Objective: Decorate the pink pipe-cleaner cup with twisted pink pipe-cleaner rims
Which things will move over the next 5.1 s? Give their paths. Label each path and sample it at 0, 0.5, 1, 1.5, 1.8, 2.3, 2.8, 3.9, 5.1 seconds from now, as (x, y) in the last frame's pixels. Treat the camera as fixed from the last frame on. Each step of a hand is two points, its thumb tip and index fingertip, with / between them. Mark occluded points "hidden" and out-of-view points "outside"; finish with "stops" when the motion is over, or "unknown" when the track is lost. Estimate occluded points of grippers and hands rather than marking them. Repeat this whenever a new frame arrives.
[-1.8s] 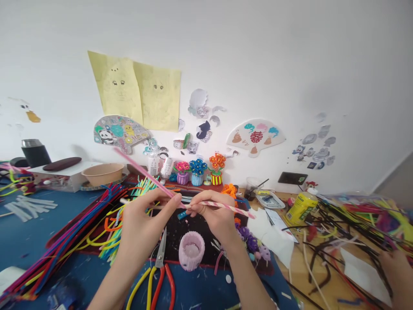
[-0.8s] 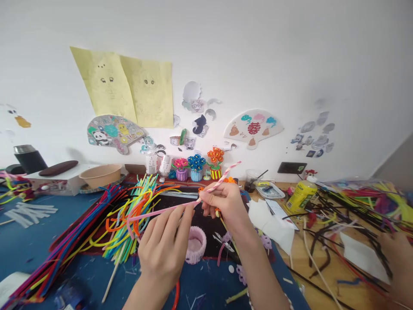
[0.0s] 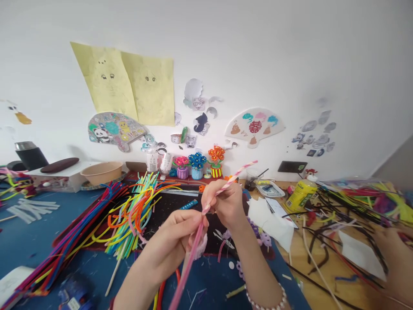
pink and cream twisted pipe cleaners: (206, 210) (200, 200) (199, 194) (210, 207) (215, 204) (207, 189) (217, 196) (218, 194) (222, 190)
left hand: (208, 218)/(204, 235) (201, 210)/(200, 216) (195, 208)/(195, 202) (210, 217)/(209, 231) (211, 217)/(210, 225) (195, 212)/(199, 204) (212, 221)/(204, 241) (208, 220)/(205, 236) (196, 211)/(198, 226)
right hand: (207, 199)/(208, 204) (198, 198)/(200, 198) (198, 185)/(203, 196) (214, 193)/(213, 203) (220, 192)/(214, 202) (197, 193)/(200, 198) (214, 199)/(217, 216) (213, 192)/(212, 207) (216, 192)/(215, 206)

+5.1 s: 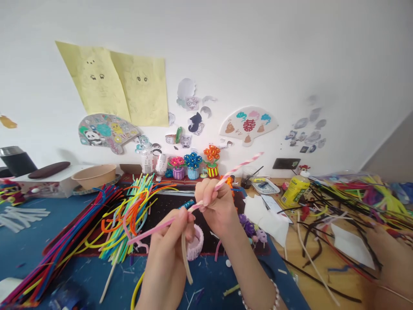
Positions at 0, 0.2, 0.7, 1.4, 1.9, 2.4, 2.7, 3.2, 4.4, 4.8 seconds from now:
pink and cream twisted pipe cleaners: (214, 190) (215, 192) (209, 181) (213, 183) (200, 182) (199, 186) (209, 181) (215, 182) (209, 184) (206, 187)
left hand: (188, 212)/(190, 227) (193, 213)/(194, 228) (185, 218)/(179, 208) (208, 231)/(208, 241) (200, 218)/(200, 228) (203, 227)/(196, 252) (194, 217)/(193, 234) (174, 201)/(174, 207) (178, 201)/(179, 209) (188, 216)/(190, 222)
right hand: (207, 193)/(207, 207) (211, 194)/(210, 211) (204, 181)/(199, 191) (208, 186)/(208, 201) (193, 194)/(191, 201) (199, 202)/(202, 222) (203, 191)/(198, 203) (217, 178)/(215, 182) (188, 197)/(192, 198) (194, 198)/(195, 198)

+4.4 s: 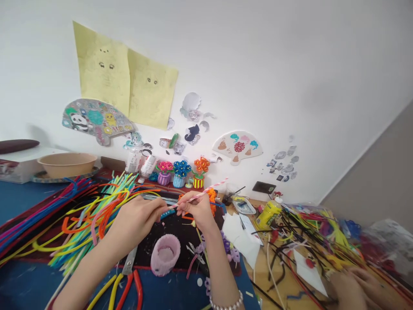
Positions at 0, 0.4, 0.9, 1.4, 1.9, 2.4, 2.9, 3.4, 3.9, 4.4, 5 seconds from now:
pink and cream twisted pipe cleaners: (199, 195) (197, 198) (196, 198) (202, 195) (200, 197) (200, 198) (208, 198) (216, 199) (216, 198) (214, 201) (220, 199)
left hand: (166, 208)/(164, 217) (175, 224)/(175, 231) (167, 210)/(166, 211) (154, 214)/(154, 218) (154, 219)/(164, 213) (153, 225)/(171, 216) (164, 219)/(172, 216) (186, 228)/(184, 248) (186, 231)/(188, 237) (181, 222)/(181, 234) (173, 217)/(171, 243)
right hand: (177, 206)/(180, 206) (185, 207)/(184, 207) (180, 203)/(181, 205) (186, 199)/(187, 201) (182, 201)/(183, 204) (185, 202)/(185, 206) (191, 202)/(192, 206) (203, 208)/(202, 211) (203, 204)/(203, 208) (184, 217)/(185, 219) (183, 207)/(186, 215)

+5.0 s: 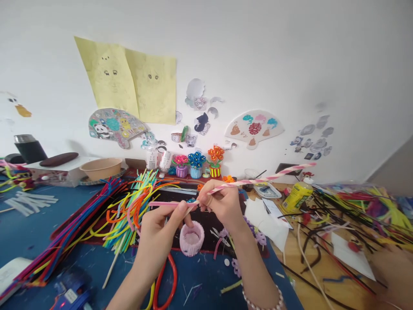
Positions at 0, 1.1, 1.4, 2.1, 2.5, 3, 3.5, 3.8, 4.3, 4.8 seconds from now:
pink and cream twisted pipe cleaners: (235, 183) (223, 178) (222, 178) (223, 176) (229, 172) (233, 184) (215, 186) (221, 191) (199, 190) (228, 193)
left hand: (189, 204)/(191, 227) (188, 220)/(195, 210) (192, 219)/(199, 207) (205, 228)/(207, 234) (206, 221)/(203, 223) (179, 208)/(184, 216) (174, 212)/(175, 212) (172, 205)/(176, 224) (170, 212)/(169, 216) (170, 206)/(169, 225)
right hand: (197, 195)/(201, 202) (196, 196)/(206, 202) (198, 193)/(208, 201) (213, 195)/(212, 203) (208, 190)/(208, 199) (206, 195)/(201, 192) (177, 202)/(182, 207) (179, 207)/(184, 212) (176, 200)/(180, 208) (184, 205)/(184, 211)

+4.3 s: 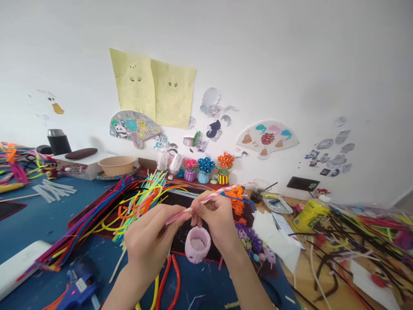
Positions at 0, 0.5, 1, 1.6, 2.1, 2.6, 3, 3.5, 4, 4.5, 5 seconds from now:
pink and cream twisted pipe cleaners: (214, 195) (244, 201) (233, 187) (223, 193) (258, 197) (232, 189) (250, 189) (231, 178) (258, 167) (239, 179) (227, 178)
left hand: (185, 213)/(184, 217) (186, 207)/(183, 226) (190, 221)/(184, 235) (186, 221)/(196, 213) (195, 213)/(193, 228) (187, 212)/(191, 219) (189, 216)/(189, 225) (197, 219)/(195, 221) (193, 222)/(196, 226) (206, 225)/(207, 241) (188, 240)/(206, 231)
right hand: (192, 202)/(194, 210) (201, 208)/(200, 214) (193, 213)/(199, 219) (199, 196)/(203, 214) (209, 206)/(205, 210) (193, 206)/(192, 205) (191, 209)/(195, 216) (197, 207)/(201, 212) (199, 211)/(204, 217) (209, 211)/(208, 217) (206, 207)/(209, 217)

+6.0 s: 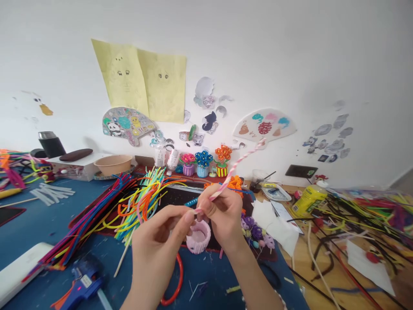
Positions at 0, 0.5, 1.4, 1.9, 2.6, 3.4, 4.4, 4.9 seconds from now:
pink and cream twisted pipe cleaners: (234, 167) (224, 181) (266, 182) (245, 172) (223, 210) (174, 249) (183, 276) (174, 269)
left hand: (193, 214)/(193, 220) (178, 228)/(185, 214) (203, 223)/(192, 244) (194, 211)/(193, 210) (173, 229)/(174, 224) (150, 228)/(156, 233) (152, 230)/(154, 236) (149, 233)/(150, 235)
right hand: (201, 200)/(201, 209) (198, 198)/(201, 214) (205, 205)/(203, 220) (204, 196)/(205, 205) (182, 220)/(182, 227) (224, 244)/(210, 242) (195, 266)/(199, 239) (185, 272)/(188, 273)

